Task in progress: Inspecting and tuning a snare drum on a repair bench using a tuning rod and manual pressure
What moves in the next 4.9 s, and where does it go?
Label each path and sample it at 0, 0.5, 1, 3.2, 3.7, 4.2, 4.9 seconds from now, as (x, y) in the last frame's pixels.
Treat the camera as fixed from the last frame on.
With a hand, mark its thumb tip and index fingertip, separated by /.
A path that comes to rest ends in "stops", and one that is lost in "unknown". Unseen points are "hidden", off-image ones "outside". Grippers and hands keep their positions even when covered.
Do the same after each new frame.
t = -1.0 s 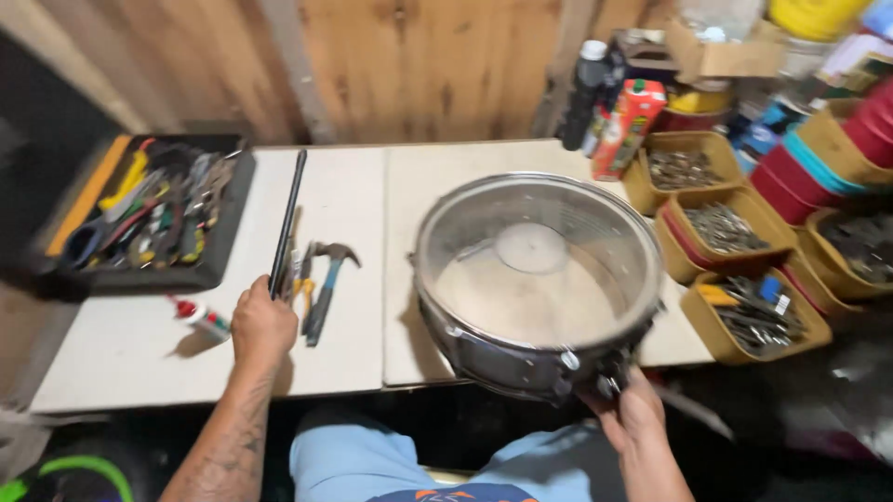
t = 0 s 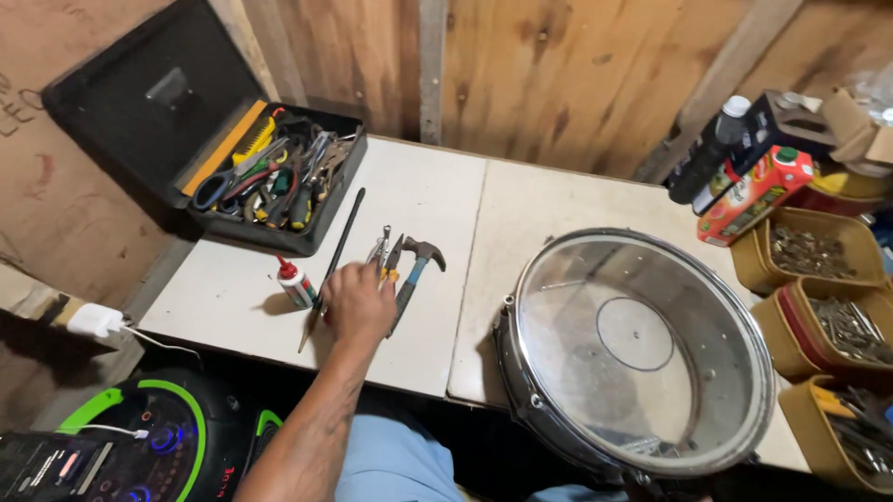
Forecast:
snare drum: hidden hidden (641, 364) hidden (637, 357) (689, 346) (660, 319)
small white bottle with red cap: (296, 284) (293, 274) (261, 253) (271, 253) stops
metal wrench: (381, 250) (381, 250) (381, 250) (371, 246) (365, 266) stops
left hand: (387, 283)/(375, 271) (309, 275)/(282, 260) (312, 263)/(261, 249) (384, 256)/(377, 254) (496, 410)/(495, 390) (590, 423)/(598, 361) (572, 460)/(558, 384)

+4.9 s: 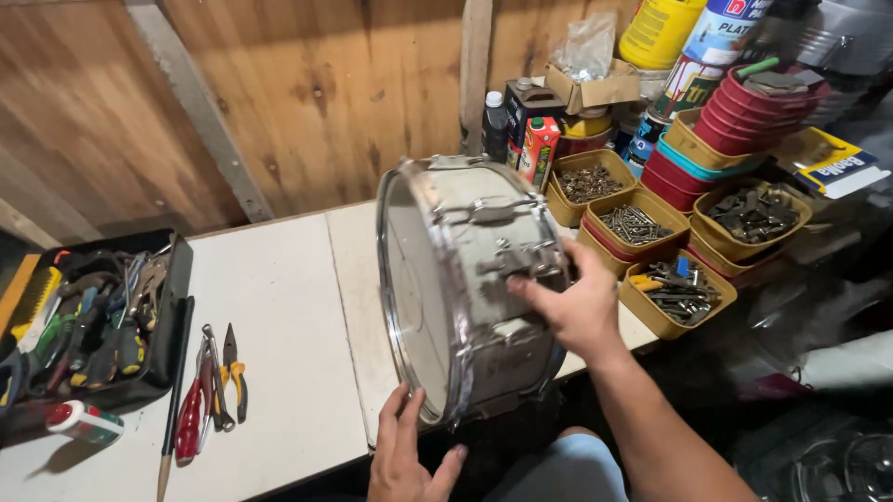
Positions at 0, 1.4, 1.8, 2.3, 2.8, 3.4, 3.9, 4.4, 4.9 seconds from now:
snare drum: (472, 290) (429, 288) (432, 283) (436, 268) (436, 270) (439, 276) (456, 284) (466, 286) (462, 273)
left hand: (460, 448)/(422, 389) (422, 433)/(422, 411) (357, 261)/(347, 249) (378, 251)/(350, 230) (385, 250)/(349, 237) (398, 260)/(359, 248) (381, 270)/(331, 258) (395, 298)/(344, 281) (386, 240)/(356, 221)
right hand: (514, 283)/(550, 243) (459, 344)/(462, 306) (479, 281)/(485, 253) (492, 236)/(500, 219) (495, 230)/(509, 215) (490, 237)/(504, 213) (476, 329)/(498, 287) (423, 401)/(447, 340) (472, 301)/(473, 287)

